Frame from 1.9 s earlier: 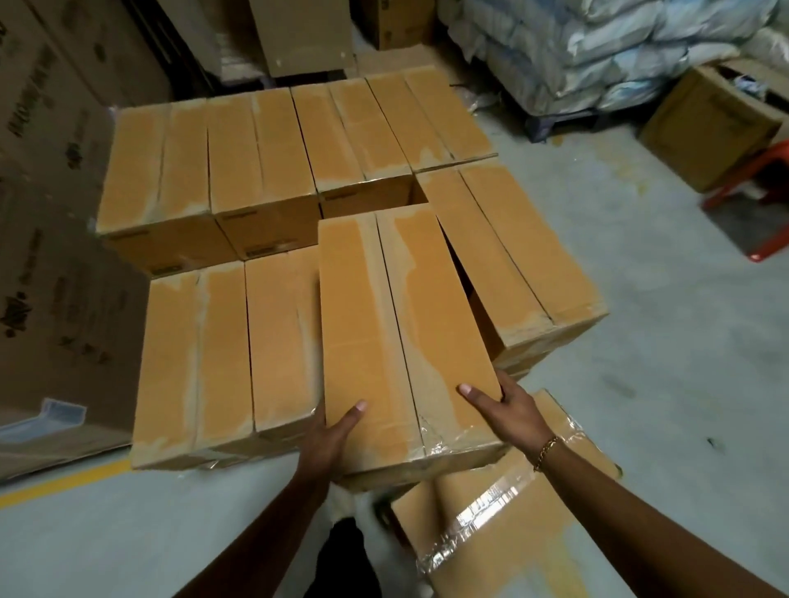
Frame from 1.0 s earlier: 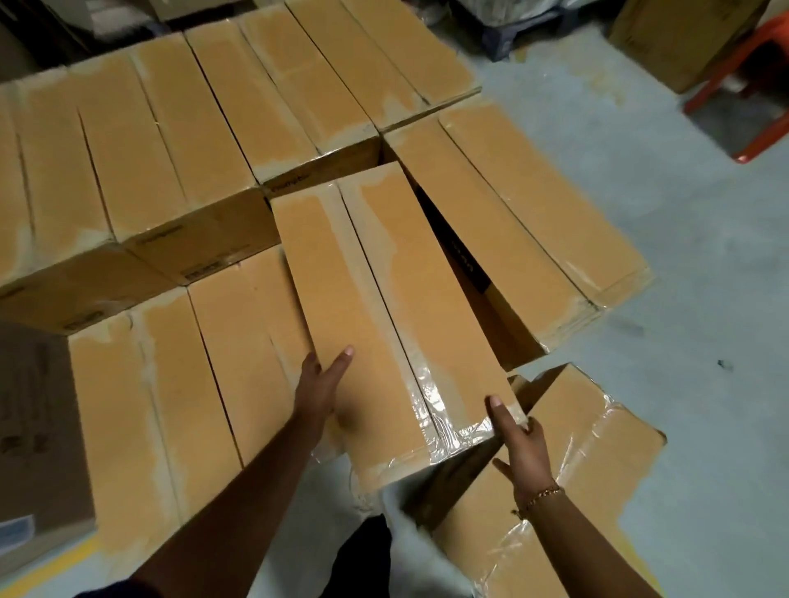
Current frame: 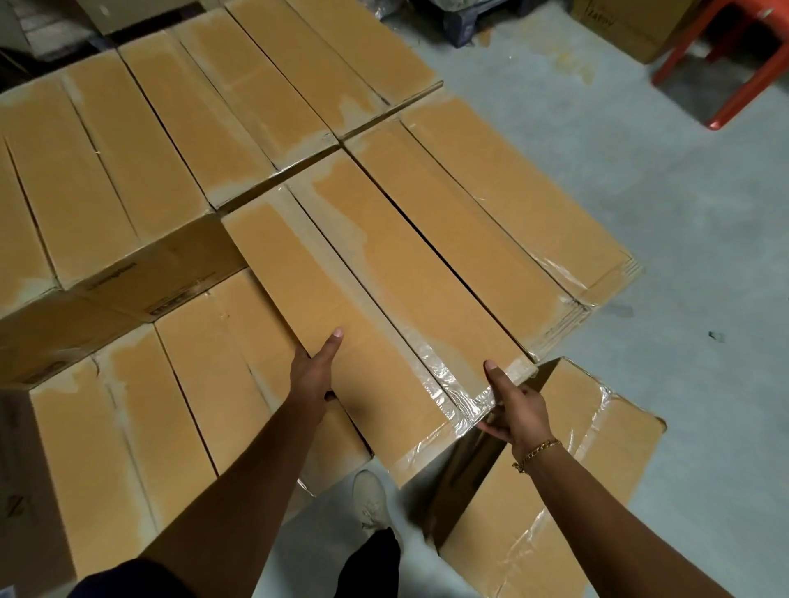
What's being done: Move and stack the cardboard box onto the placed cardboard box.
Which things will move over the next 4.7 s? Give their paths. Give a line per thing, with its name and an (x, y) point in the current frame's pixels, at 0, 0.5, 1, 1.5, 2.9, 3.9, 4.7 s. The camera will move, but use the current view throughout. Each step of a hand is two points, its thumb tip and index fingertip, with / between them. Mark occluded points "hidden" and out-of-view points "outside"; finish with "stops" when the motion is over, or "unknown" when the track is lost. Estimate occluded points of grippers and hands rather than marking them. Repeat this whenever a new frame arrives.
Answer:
long brown cardboard box with pale tape marks: (367, 306) (362, 302) (376, 291) stops
long brown cardboard box with clear tape: (561, 481) (561, 481) (561, 481) (551, 486) outside outside (268, 499)
left hand: (342, 327)/(303, 346) (337, 327)/(300, 341) (381, 478)/(404, 501) (536, 499)/(521, 499) outside outside outside/(129, 595)
right hand: (486, 367)/(493, 393) (485, 360)/(494, 380) (582, 467)/(575, 472) (614, 549)/(625, 555) outside outside (272, 534)/(306, 490)

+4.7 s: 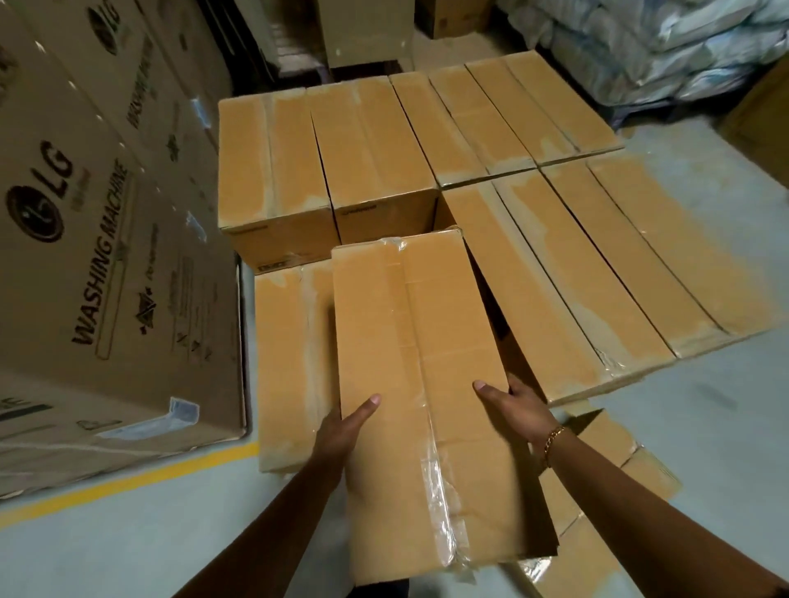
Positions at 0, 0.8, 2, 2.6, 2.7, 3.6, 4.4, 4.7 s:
long brown cardboard box with clear tape: (425, 395) (416, 312) (420, 301) (423, 298) (424, 299) stops
left hand: (380, 396)/(363, 394) (385, 323)/(371, 326) (397, 320)/(367, 326) (401, 315)/(364, 327) (399, 315)/(364, 329) (399, 319)/(355, 315) (597, 529)/(569, 507) (558, 518)/(529, 496)
right hand: (479, 382)/(490, 375) (462, 307)/(481, 304) (500, 391)/(492, 413) (504, 382)/(502, 399) (505, 383)/(503, 401) (504, 391)/(503, 413) (641, 572)/(635, 584) (609, 576)/(613, 593)

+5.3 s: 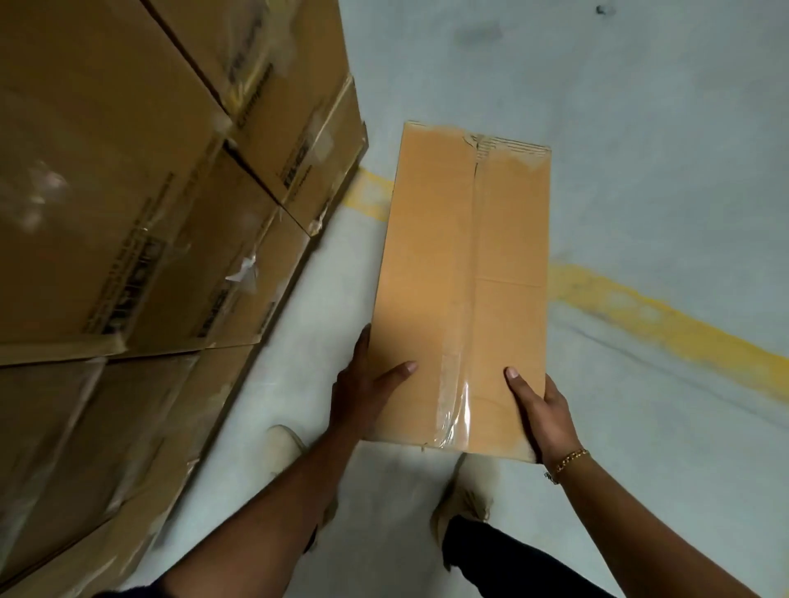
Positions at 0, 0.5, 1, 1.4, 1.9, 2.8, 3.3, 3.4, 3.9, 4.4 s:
long brown cardboard box with clear tape: (465, 290) hidden hidden hidden hidden hidden outside outside outside outside

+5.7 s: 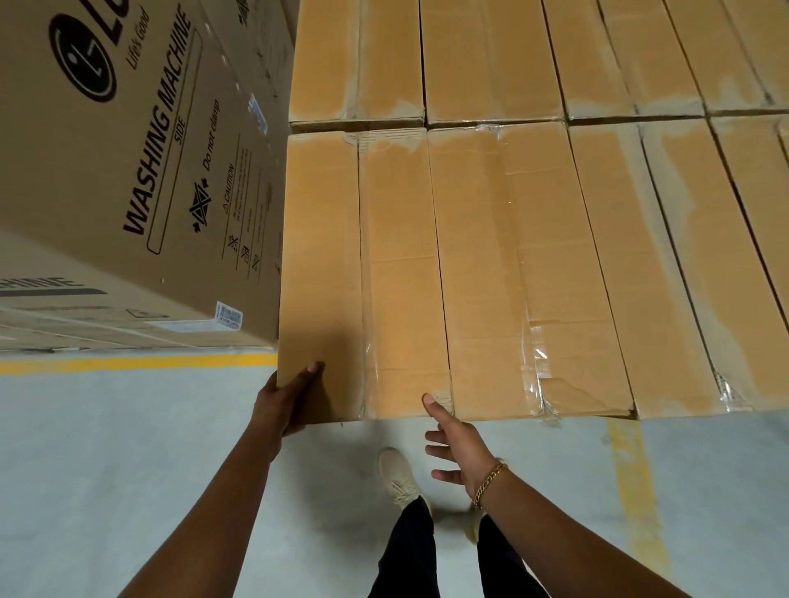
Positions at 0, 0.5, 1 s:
left hand: (317, 364)/(297, 370) (315, 366)/(299, 370) (341, 376)/(292, 357)
right hand: (427, 395)/(428, 419) (425, 396)/(429, 417) (504, 431)/(514, 453)

